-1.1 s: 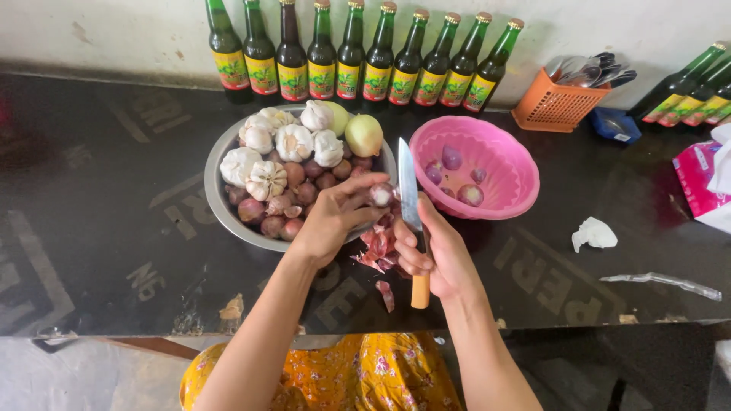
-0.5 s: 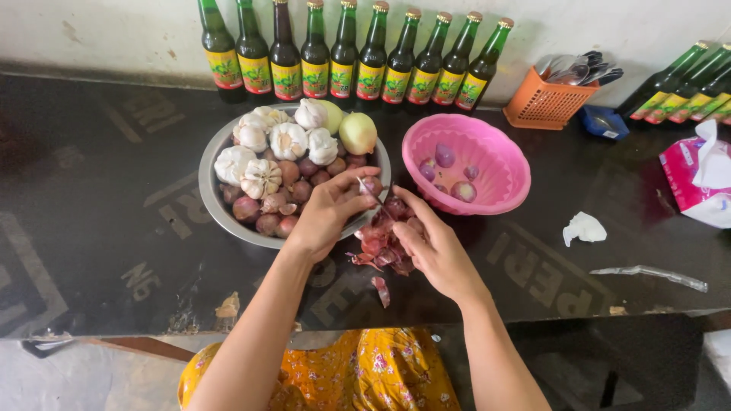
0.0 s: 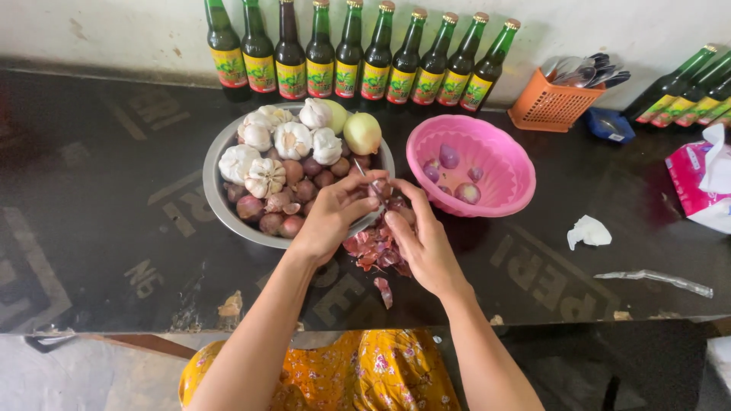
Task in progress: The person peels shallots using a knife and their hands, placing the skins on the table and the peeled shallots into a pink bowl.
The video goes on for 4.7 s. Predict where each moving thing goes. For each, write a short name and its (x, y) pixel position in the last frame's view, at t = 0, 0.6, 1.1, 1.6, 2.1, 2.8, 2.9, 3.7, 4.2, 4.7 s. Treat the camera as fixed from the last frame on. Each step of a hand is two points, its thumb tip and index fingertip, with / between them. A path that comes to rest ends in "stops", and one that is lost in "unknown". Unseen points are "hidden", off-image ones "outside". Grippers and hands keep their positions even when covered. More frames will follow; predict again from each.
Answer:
knife with orange wooden handle: (388, 210) (385, 206) (402, 220) (407, 216) (411, 219) (407, 221) (396, 219) (409, 225) (393, 217) (412, 217)
left hand: (377, 203)/(386, 177) (366, 186)/(377, 179) (371, 192)/(382, 170) (376, 197)/(382, 172) (373, 206)/(372, 170) (375, 200)/(378, 178) (374, 196)/(371, 177) (375, 204)/(376, 178) (373, 206)/(377, 182) (375, 206)/(375, 174)
right hand: (388, 217)/(389, 187) (384, 211)/(385, 181) (405, 203)/(390, 192) (406, 205)/(393, 186) (411, 204)/(394, 188) (410, 207)/(399, 181) (399, 215)/(399, 179) (415, 205)/(394, 196) (390, 223)/(385, 191) (417, 203)/(398, 191)

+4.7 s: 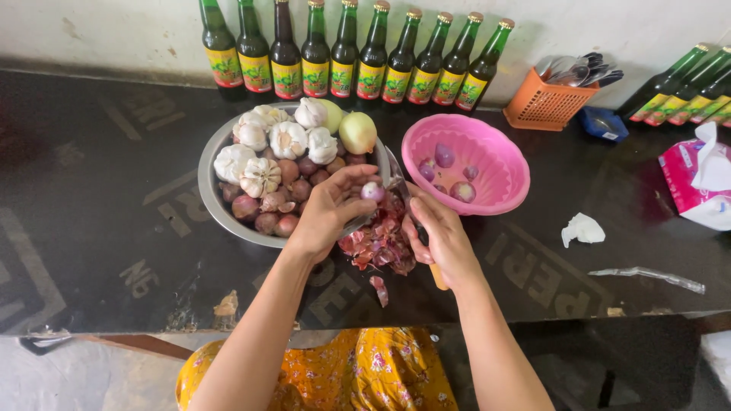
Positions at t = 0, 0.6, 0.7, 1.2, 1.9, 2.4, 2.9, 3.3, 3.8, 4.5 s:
knife with orange wooden handle: (411, 216) (398, 210) (406, 206) (404, 212) (391, 214) (400, 213) (405, 213) (393, 212) (406, 205) (404, 207)
left hand: (374, 205)/(374, 173) (376, 204)/(371, 170) (375, 205)/(372, 167) (375, 208)/(361, 157) (371, 201)/(363, 157) (369, 194)/(374, 171) (368, 194)/(376, 167) (369, 199)/(368, 163) stops
right hand: (416, 202)/(397, 189) (399, 208)/(390, 187) (407, 207)/(393, 192) (406, 210)/(392, 188) (389, 220)/(382, 188) (402, 210)/(391, 183) (408, 200)/(393, 184) (389, 219)/(388, 181) (408, 205)/(396, 184) (404, 213)/(395, 189)

